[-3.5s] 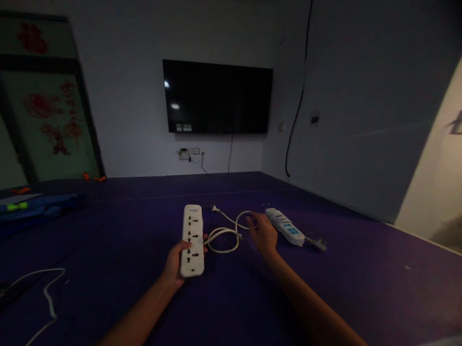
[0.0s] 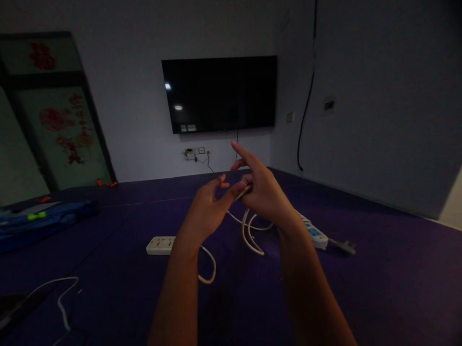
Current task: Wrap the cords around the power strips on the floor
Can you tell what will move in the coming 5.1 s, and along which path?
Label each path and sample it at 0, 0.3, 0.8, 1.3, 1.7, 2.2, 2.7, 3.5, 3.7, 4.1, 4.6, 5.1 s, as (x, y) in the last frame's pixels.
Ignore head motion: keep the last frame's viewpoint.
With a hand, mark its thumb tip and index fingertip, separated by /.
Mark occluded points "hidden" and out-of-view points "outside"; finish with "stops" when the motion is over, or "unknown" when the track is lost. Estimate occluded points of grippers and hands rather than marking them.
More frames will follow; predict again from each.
white power strip with cream cord: (167, 245) (164, 247) (175, 247) (180, 246) (171, 247) (171, 247) (172, 248) (171, 248) (181, 247) (165, 247) (171, 247) (198, 239)
left hand: (245, 187)/(236, 178) (219, 182)/(214, 200) (116, 166)/(144, 179) (97, 174)/(132, 177) (169, 156)/(183, 176) (223, 176)/(227, 181) (230, 183)/(234, 187) (217, 168)/(215, 188) (161, 153)/(170, 183) (90, 182)/(120, 200) (17, 232)/(62, 226) (98, 200)/(112, 194)
right hand: (233, 189)/(229, 147) (217, 196)/(208, 164) (222, 217)/(213, 216) (233, 189)/(230, 199) (254, 164)/(252, 177) (252, 160)/(257, 169) (256, 153)/(249, 166) (208, 191)/(198, 178) (184, 261)/(175, 218) (179, 269)/(173, 259) (195, 238)/(198, 239) (227, 200)/(226, 204)

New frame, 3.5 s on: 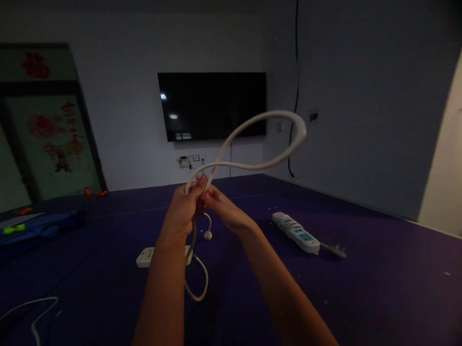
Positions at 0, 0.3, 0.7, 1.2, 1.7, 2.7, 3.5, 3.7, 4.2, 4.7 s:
white power strip with cream cord: (163, 257) (173, 256) (157, 257) (164, 257) (192, 248) (245, 242) (231, 263) (231, 257) (233, 259) (236, 258)
left hand: (209, 175)/(208, 194) (155, 160)/(163, 190) (81, 190)/(111, 208) outside/(47, 237) (88, 209)/(103, 203) (186, 194)/(190, 202) (202, 222)/(196, 218) (207, 231)/(206, 226) (233, 261)/(234, 257) (236, 225)/(240, 227)
right hand: (201, 198)/(192, 185) (177, 271)/(168, 226) (172, 281)/(166, 270) (189, 247)/(192, 248) (221, 206)/(220, 211) unknown

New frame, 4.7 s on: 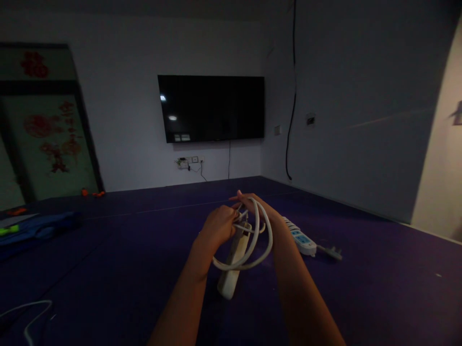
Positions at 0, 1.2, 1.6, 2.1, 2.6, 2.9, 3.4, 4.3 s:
white power strip with cream cord: (235, 259) (212, 290) (212, 292) (213, 290) (213, 296) (210, 296) (206, 284) (202, 267)
right hand: (233, 193)/(229, 203) (215, 207)/(209, 197) (230, 210)/(225, 190) (235, 190)/(229, 183) (231, 185)/(237, 174) (215, 203)/(208, 184) (214, 211)/(182, 201) (214, 205)/(197, 196)

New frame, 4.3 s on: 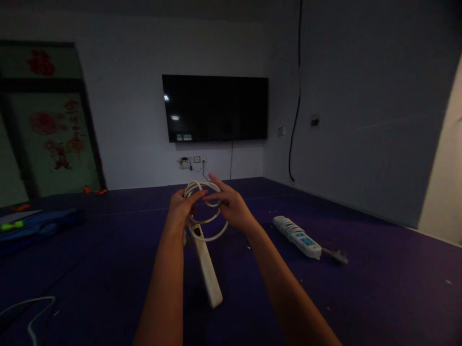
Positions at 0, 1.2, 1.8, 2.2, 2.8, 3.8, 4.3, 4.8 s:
white power strip with cream cord: (206, 266) (199, 250) (201, 248) (203, 248) (197, 245) (212, 244) (228, 249) (233, 265)
left hand: (208, 191)/(196, 195) (209, 190)/(194, 195) (205, 189)/(202, 206) (210, 190)/(203, 209) (205, 190)/(202, 206) (249, 211)/(233, 167) (241, 201)/(236, 189) (235, 205)/(231, 195)
right hand: (218, 205)/(202, 195) (214, 197)/(217, 202) (229, 193)/(231, 204) (236, 203)/(243, 215) (241, 182)/(242, 192) (227, 179)/(228, 193) (232, 183)/(231, 195) (246, 174)/(242, 188)

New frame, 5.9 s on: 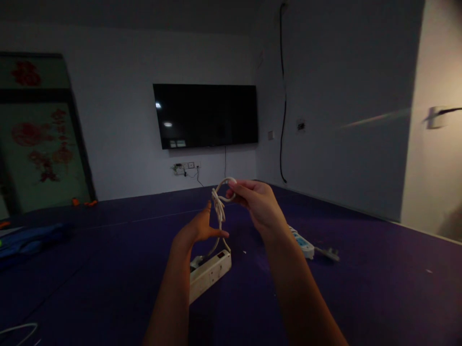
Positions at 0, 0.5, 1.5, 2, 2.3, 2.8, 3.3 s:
white power strip with cream cord: (208, 275) (211, 273) (197, 226) (190, 207) (190, 218) (204, 209) (210, 202)
left hand: (227, 236)/(217, 203) (220, 271)/(215, 254) unknown
right hand: (228, 182)/(227, 188) (228, 184)/(225, 186) (210, 204)/(209, 202) (192, 217)/(188, 212) (188, 230)/(187, 214) (209, 203)/(195, 211) (216, 196)/(201, 204)

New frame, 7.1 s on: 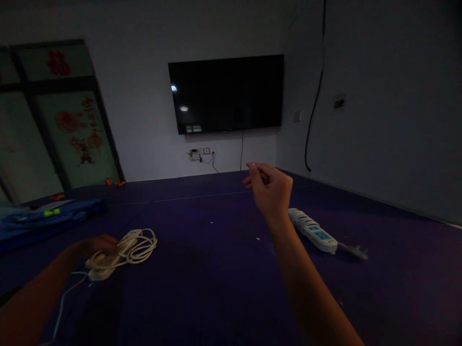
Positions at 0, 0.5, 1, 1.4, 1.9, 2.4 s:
right hand: (251, 166)/(243, 169) (261, 160)/(252, 164) (269, 158)/(260, 161) (267, 156)/(258, 171) (273, 160)/(270, 181) (293, 221)/(310, 210)

